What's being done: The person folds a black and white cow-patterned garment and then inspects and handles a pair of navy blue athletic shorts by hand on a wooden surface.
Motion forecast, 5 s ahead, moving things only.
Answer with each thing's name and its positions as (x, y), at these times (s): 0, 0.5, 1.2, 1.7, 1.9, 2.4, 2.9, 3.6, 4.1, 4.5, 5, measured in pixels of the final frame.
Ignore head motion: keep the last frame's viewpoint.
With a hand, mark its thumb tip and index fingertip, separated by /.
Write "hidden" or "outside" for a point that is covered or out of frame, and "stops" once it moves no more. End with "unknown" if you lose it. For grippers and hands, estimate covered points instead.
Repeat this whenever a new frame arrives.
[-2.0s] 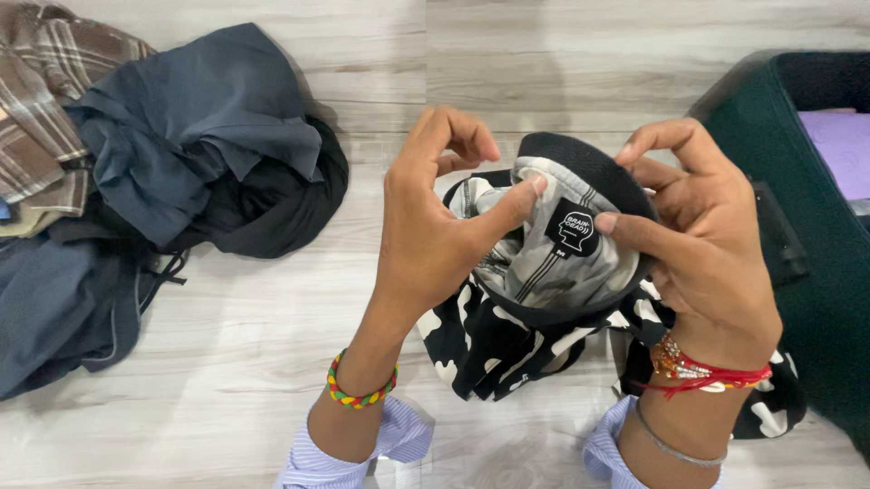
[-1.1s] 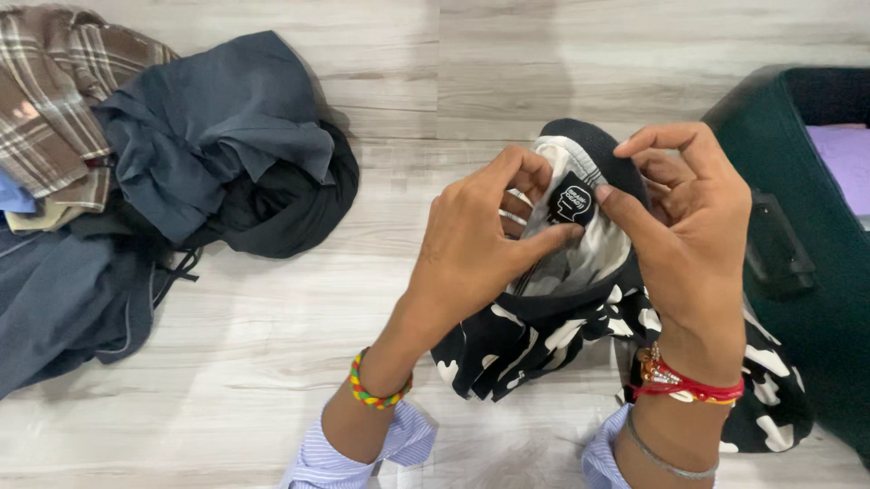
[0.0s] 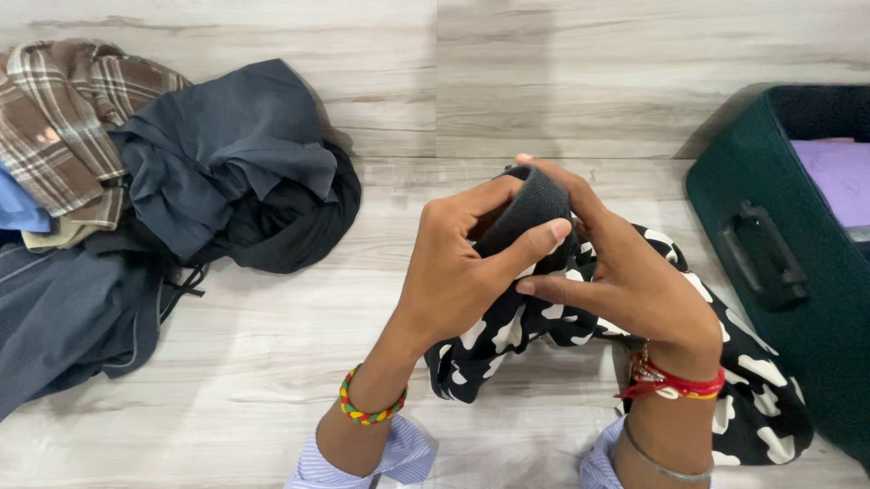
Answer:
black and white cow-print pants: (557, 315) (574, 324) (532, 308) (578, 296) (585, 297) (588, 295) (595, 304) (569, 291) (458, 281) (502, 289) (502, 304)
left hand: (558, 231)/(549, 219) (582, 287)/(568, 267) (515, 191)/(526, 195) (505, 184)/(518, 188) (514, 184)/(527, 187) (516, 185)/(526, 189) (534, 194)/(540, 207) (406, 163)/(425, 144) (225, 177)/(171, 114) (283, 251)/(258, 163) (439, 158)/(419, 91)
right hand: (516, 293)/(521, 169) (554, 266)/(536, 195) (560, 290)/(490, 240) outside/(579, 488) outside outside/(529, 464) outside/(509, 404) (666, 379)/(678, 301) (646, 355)/(668, 290) (818, 255)/(792, 233) (495, 286)/(492, 182)

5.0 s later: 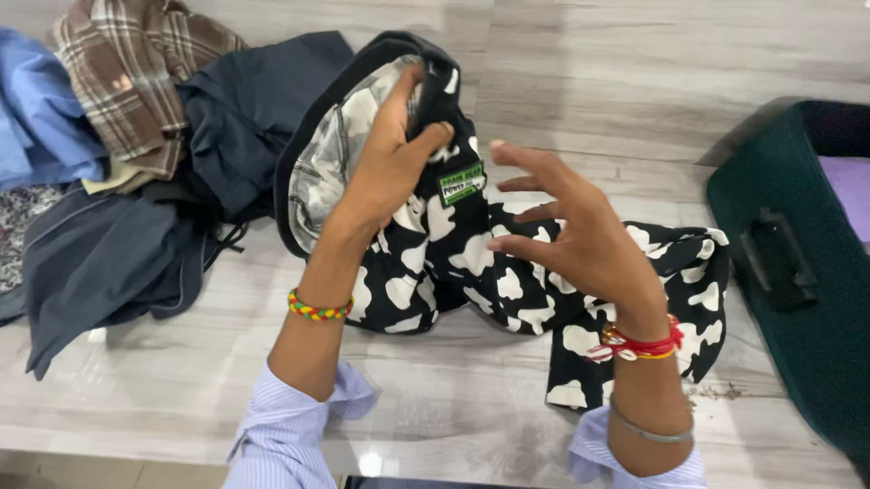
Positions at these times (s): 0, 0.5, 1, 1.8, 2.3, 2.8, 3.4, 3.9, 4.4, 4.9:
black and white cow-print pants: (496, 272) (512, 242) (507, 250) (511, 252) (510, 252) (512, 252) (513, 248) (515, 249) (519, 247) (523, 247)
left hand: (447, 131)/(433, 69) (518, 201)/(501, 106) (510, 179)/(504, 118) (507, 162)/(501, 114) (505, 162)/(501, 117) (513, 176)/(506, 114) (512, 181)/(503, 114) (509, 177)/(503, 121) (511, 201)/(505, 121) (509, 190)/(506, 121)
right hand: (488, 248)/(491, 151) (534, 187)/(538, 155) (556, 211)/(563, 170) (541, 226)/(546, 173) (540, 222)/(547, 174) (543, 217)/(552, 168) (543, 210)/(564, 160) (548, 209)/(567, 163) (552, 197)/(579, 158) (555, 200)/(579, 160)

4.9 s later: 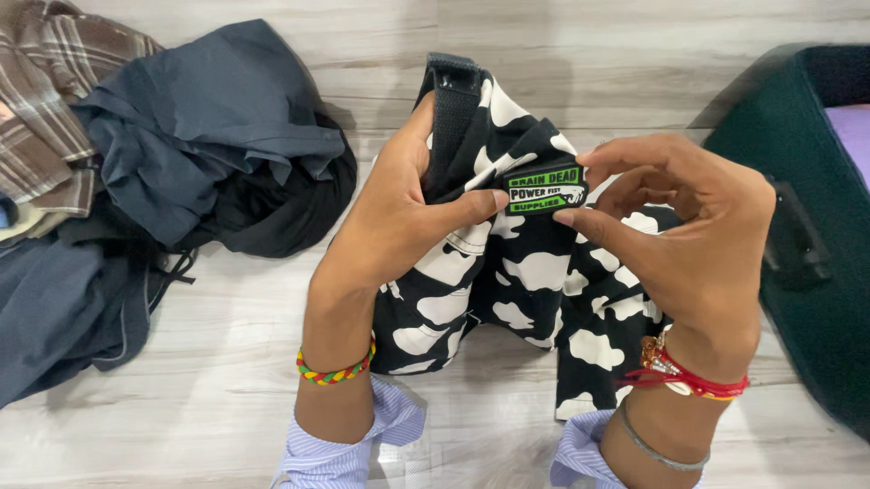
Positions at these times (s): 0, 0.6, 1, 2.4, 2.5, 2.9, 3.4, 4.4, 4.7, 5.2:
left hand: (504, 202)/(494, 110) (491, 170)/(479, 92) (508, 185)/(487, 103) (465, 143)/(436, 95) (481, 148)/(452, 90) (543, 196)/(526, 105) (501, 165)/(492, 99) (513, 161)/(496, 139) (507, 152)/(482, 133) (488, 169)/(453, 112)
right hand: (563, 210)/(594, 159) (557, 197)/(577, 142) (511, 211)/(533, 140) (578, 154)/(600, 94) (588, 154)/(593, 100) (546, 170)/(564, 121) (561, 178)/(557, 146) (554, 214)/(559, 192) (564, 213)/(564, 190) (586, 184)/(591, 163)

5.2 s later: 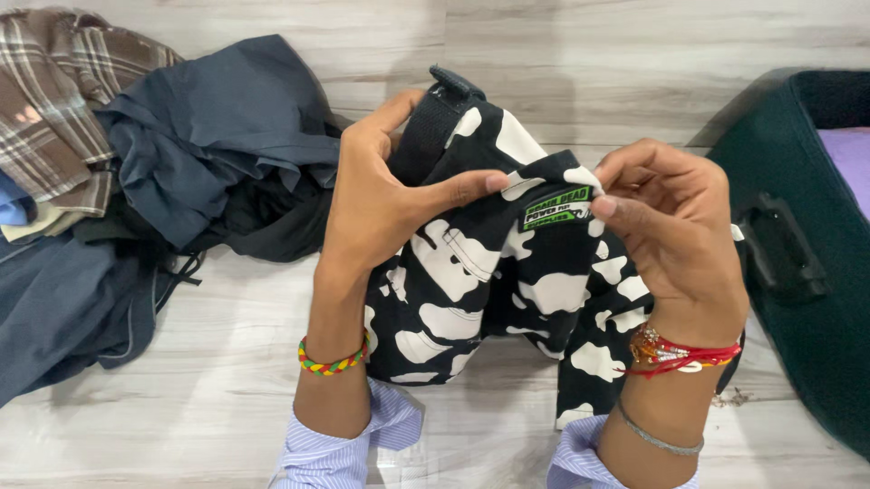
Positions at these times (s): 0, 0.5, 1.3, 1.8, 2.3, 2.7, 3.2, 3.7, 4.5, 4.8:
left hand: (500, 184)/(468, 132) (560, 207)/(543, 154) (542, 198)/(546, 153) (555, 210)/(561, 163) (545, 192)/(541, 139) (537, 189)/(539, 138) (545, 205)/(547, 145) (543, 223)/(555, 154) (543, 217)/(559, 149) (545, 216)/(562, 147)
right hand: (592, 202)/(597, 183) (617, 174)/(639, 163) (575, 213)/(585, 160) (584, 197)/(597, 174) (577, 203)/(595, 159) (568, 208)/(583, 150) (579, 201)/(596, 149) (582, 204)/(598, 154) (579, 210)/(597, 155) (581, 211)/(602, 155)

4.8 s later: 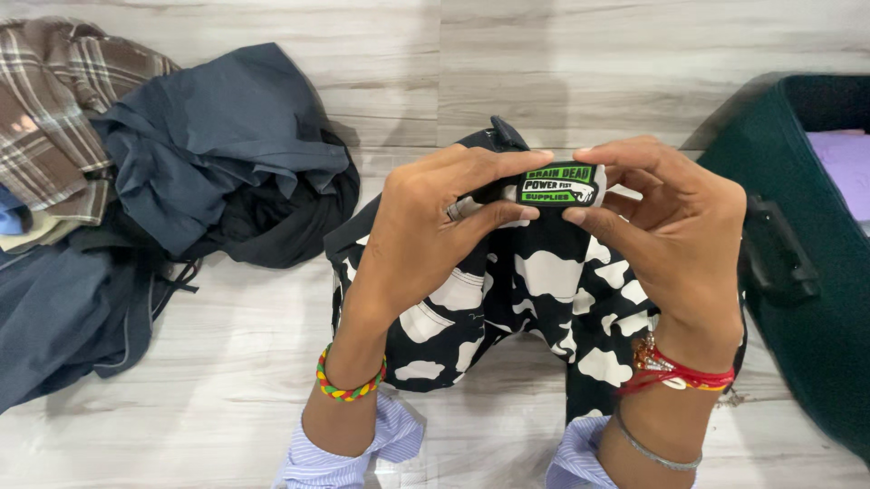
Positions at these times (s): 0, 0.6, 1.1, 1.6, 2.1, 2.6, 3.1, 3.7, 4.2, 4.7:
black and white cow-print pants: (537, 280) (535, 281) (534, 281) (537, 281) (547, 276) (593, 253) (561, 267) (543, 298) (539, 312) (565, 285)
left hand: (531, 218)/(545, 149) (530, 225)/(543, 152) (529, 220)/(536, 155) (539, 198)/(540, 149) (545, 217)/(515, 141) (532, 265)/(493, 169) (488, 168)/(499, 153) (472, 138)/(487, 158) (516, 161)/(521, 158) (534, 191)/(529, 130)
right hand: (566, 211)/(585, 156) (566, 208)/(583, 164) (564, 209)/(582, 164) (569, 196)/(589, 141) (598, 164)/(613, 144) (787, 139)/(808, 119) (685, 146)/(713, 105) (508, 212)/(510, 182) (516, 241)/(529, 167) (584, 176)/(598, 131)

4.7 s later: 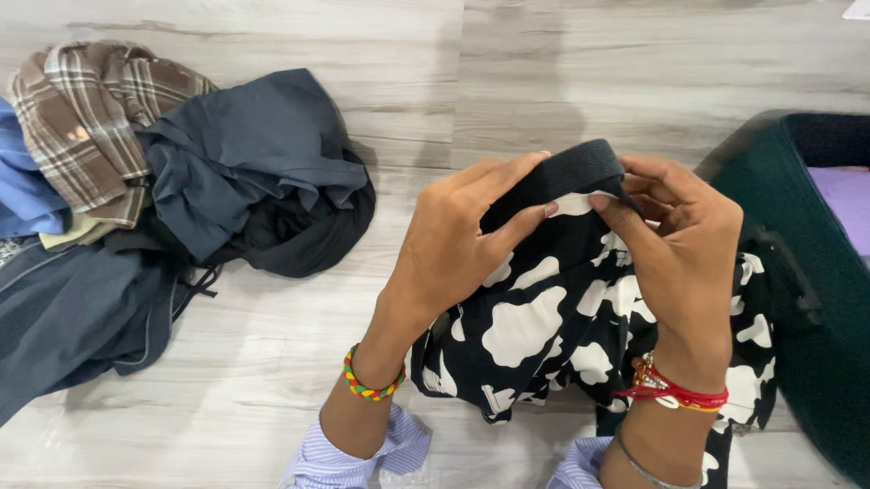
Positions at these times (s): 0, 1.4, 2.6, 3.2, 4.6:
black and white cow-print pants: (578, 299) (610, 294) (596, 245) (577, 275) (558, 321)
left hand: (551, 211)/(548, 156) (536, 292)/(531, 231) (444, 129)/(425, 104) (408, 119)/(411, 99) (427, 124)/(440, 153)
right hand: (596, 200)/(610, 161) (790, 187)/(772, 158) outside/(839, 170) (688, 199)/(697, 187) (563, 304)/(584, 284)

